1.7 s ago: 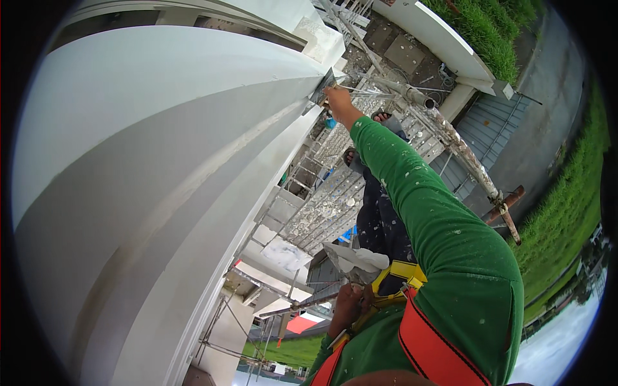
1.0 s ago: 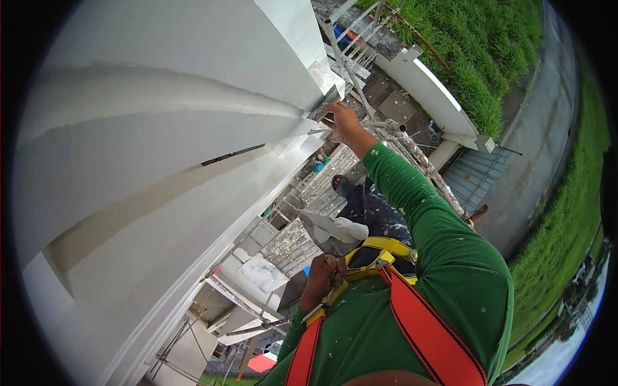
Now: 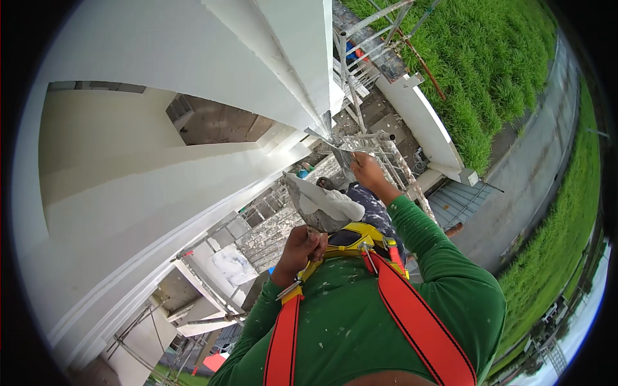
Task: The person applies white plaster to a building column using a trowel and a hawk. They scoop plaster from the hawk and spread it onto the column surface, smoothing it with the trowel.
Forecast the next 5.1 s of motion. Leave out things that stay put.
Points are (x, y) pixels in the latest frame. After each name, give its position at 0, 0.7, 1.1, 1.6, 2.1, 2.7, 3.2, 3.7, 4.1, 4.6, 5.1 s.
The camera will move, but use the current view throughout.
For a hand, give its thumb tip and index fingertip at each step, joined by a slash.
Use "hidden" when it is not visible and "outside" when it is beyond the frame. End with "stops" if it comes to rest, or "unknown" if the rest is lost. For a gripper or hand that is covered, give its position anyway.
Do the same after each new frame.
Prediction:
rectangular steel scraper trowel: (343, 159) (321, 121) (320, 122) (324, 116) (320, 109) (324, 103) (322, 150) (331, 122) (319, 103) (323, 100) (319, 102)
wide putty knife (hawk) with plaster: (322, 204) (318, 220) (320, 218) (323, 213) (323, 207) (322, 202) (307, 200) (299, 210) (282, 232) (294, 219) (287, 222)
left hand: (314, 234)/(319, 247) (316, 239)/(319, 257) (317, 239)/(318, 256) (317, 239)/(319, 253) (315, 236)/(318, 249) (312, 237)/(315, 248) (294, 233)/(298, 244) (287, 244)/(303, 249) (286, 266)/(299, 264) (293, 256)/(308, 261) (288, 261)/(300, 262)
right hand: (351, 163)/(354, 162) (326, 128)/(328, 127) (328, 125)/(329, 126) (328, 120)/(330, 121) (327, 114)/(329, 114) (330, 107)/(336, 107) (356, 166)/(345, 156) (340, 127)/(343, 125) (324, 108)/(329, 109) (332, 109)/(336, 108) (324, 106)/(329, 107)

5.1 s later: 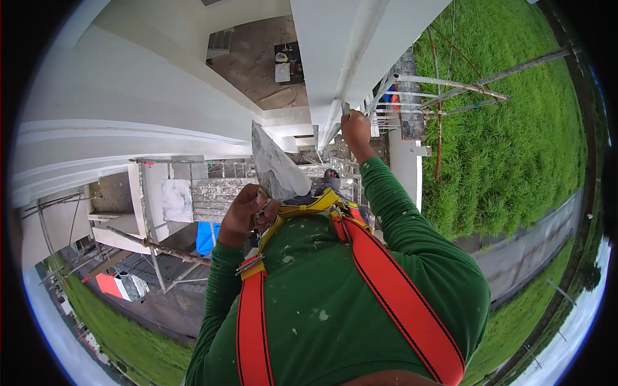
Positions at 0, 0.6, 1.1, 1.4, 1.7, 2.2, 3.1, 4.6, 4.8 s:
rectangular steel scraper trowel: (346, 109) (352, 100) (359, 91) (360, 90) (361, 86) (367, 76) (338, 174) (390, 48) (388, 48)
wide putty knife (hawk) with plaster: (276, 168) (285, 162) (285, 159) (287, 157) (292, 160) (292, 160) (291, 152) (283, 170) (287, 168)
left hand: (258, 197)/(264, 206) (263, 191)/(269, 202) (264, 190)/(269, 201) (267, 191)/(269, 200) (269, 192)/(270, 201) (271, 192)/(272, 201) (278, 196)/(285, 201) (270, 208)/(276, 214) (272, 209)/(275, 213)
right hand: (347, 114)/(350, 118) (355, 106)/(359, 109) (364, 98)/(368, 104) (365, 97)/(370, 104) (366, 91)/(370, 97) (373, 83)/(379, 91) (342, 181)/(335, 168) (396, 68)/(399, 59) (394, 68)/(397, 59)

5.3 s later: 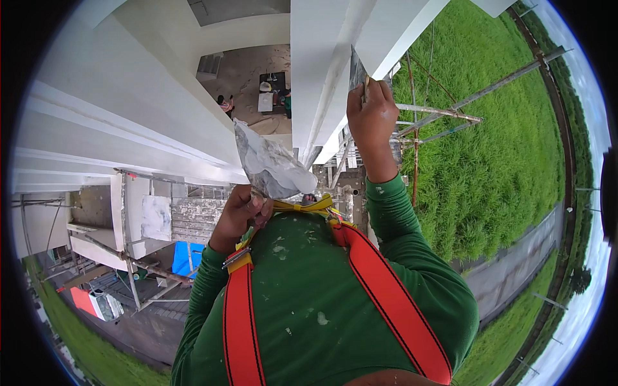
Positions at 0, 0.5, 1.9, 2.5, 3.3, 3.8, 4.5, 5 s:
rectangular steel scraper trowel: (357, 70) (349, 85) (329, 124) (303, 165) (368, 53) (352, 81) (337, 107) (332, 114)
wide putty knife (hawk) with plaster: (271, 164) (271, 163) (267, 161) (273, 165) (256, 165) (255, 170) (247, 171) (241, 172)
left hand: (255, 199)/(260, 206) (256, 197)/(257, 204) (252, 195)/(252, 201) (264, 193)/(268, 202) (244, 197)/(268, 198) (242, 197)/(261, 204) (238, 200)/(261, 203) (236, 201)/(256, 198)
right hand: (362, 87)/(364, 80) (353, 100)/(355, 93) (330, 136)/(332, 131) (310, 180)/(304, 158) (372, 70)/(375, 63) (352, 96)/(356, 88) (336, 120)/(339, 113) (333, 126)/(335, 116)

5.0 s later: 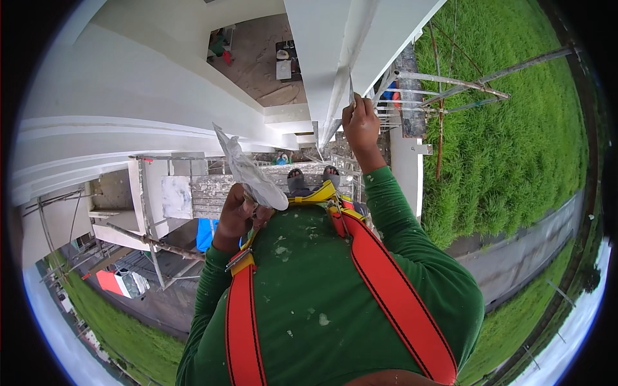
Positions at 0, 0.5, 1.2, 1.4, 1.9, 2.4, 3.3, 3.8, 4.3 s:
rectangular steel scraper trowel: (351, 92) (351, 91) (317, 152) (318, 109) (256, 150) (350, 103) hidden (324, 56) hidden
wide putty knife (hawk) with plaster: (248, 171) (248, 170) (269, 159) (266, 200) (214, 163) (225, 136) (226, 97) (257, 53) (239, 73)
left hand: (244, 204)/(266, 198) (245, 205)/(265, 196) (247, 168)/(237, 165) (239, 184)/(232, 183) (230, 214)/(249, 217) (231, 185)/(246, 194) (242, 136)/(242, 143) (201, 88)/(190, 72) (239, 108)/(236, 107)
right hand: (352, 105)/(355, 95) (349, 107)/(354, 95) (328, 135)/(309, 136) (350, 108)/(326, 99) (288, 159)/(277, 153) (370, 111)/(361, 93) unknown

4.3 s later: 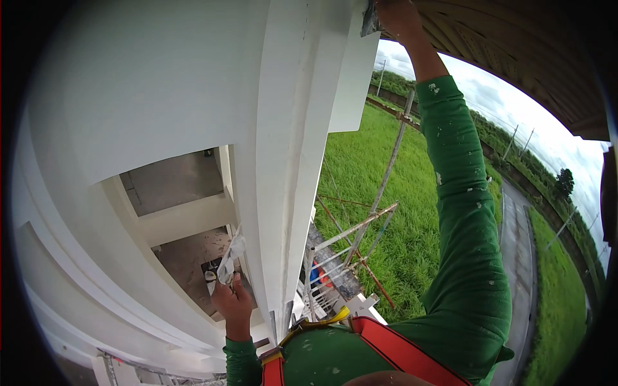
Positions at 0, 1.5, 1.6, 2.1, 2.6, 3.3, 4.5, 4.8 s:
rectangular steel scraper trowel: (370, 18) (331, 22) (330, 33) (371, 24) (310, 209) (370, 11) outside (336, 26)
wide putty knife (hawk) with plaster: (231, 257) (252, 275) (251, 276) (243, 261) (267, 219) (263, 239) (260, 261) (260, 259)
left hand: (236, 278)/(233, 280) (260, 295)/(254, 304) (258, 296)/(253, 306) (259, 287)/(261, 299) (252, 252)/(247, 252) (254, 264)/(249, 261) (261, 282)/(256, 287) (262, 281)/(257, 288)
right hand: (382, 3)/(386, 5) (347, 32)/(342, 17) (350, 43)/(341, 26) (388, 34)/(385, 26) (328, 210)/(318, 206) (388, 1)/outside outside (355, 40)/(346, 24)

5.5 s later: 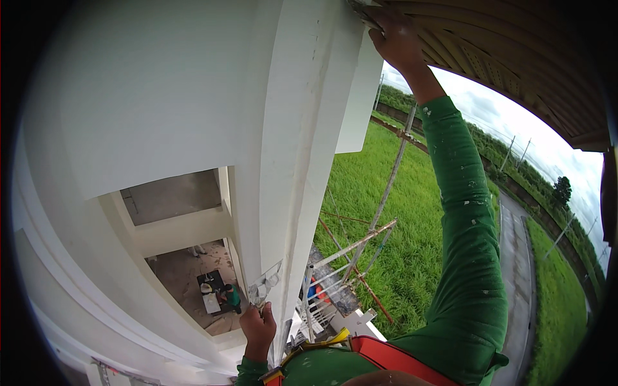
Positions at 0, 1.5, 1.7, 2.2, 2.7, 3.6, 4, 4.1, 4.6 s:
rectangular steel scraper trowel: (363, 12) (381, 27) (368, 14) hidden hidden outside (370, 12) (366, 19) (341, 58)
wide putty knife (hawk) with plaster: (265, 284) (275, 257) (272, 257) (233, 279) (244, 276) (259, 279) (258, 285) stops
left hand: (270, 304)/(263, 315) (265, 278)/(260, 273) (260, 283)/(256, 281) (242, 293)/(236, 295) (253, 295)/(248, 298) (267, 301)/(260, 307) (270, 303)/(263, 312) (271, 302)/(264, 313) (269, 305)/(261, 317)
right hand: (374, 28)/(367, 10) (381, 42)/(383, 42) (363, 21)/(366, 22) outside (378, 1)/outside outside outside outside (362, 63)/(353, 45)

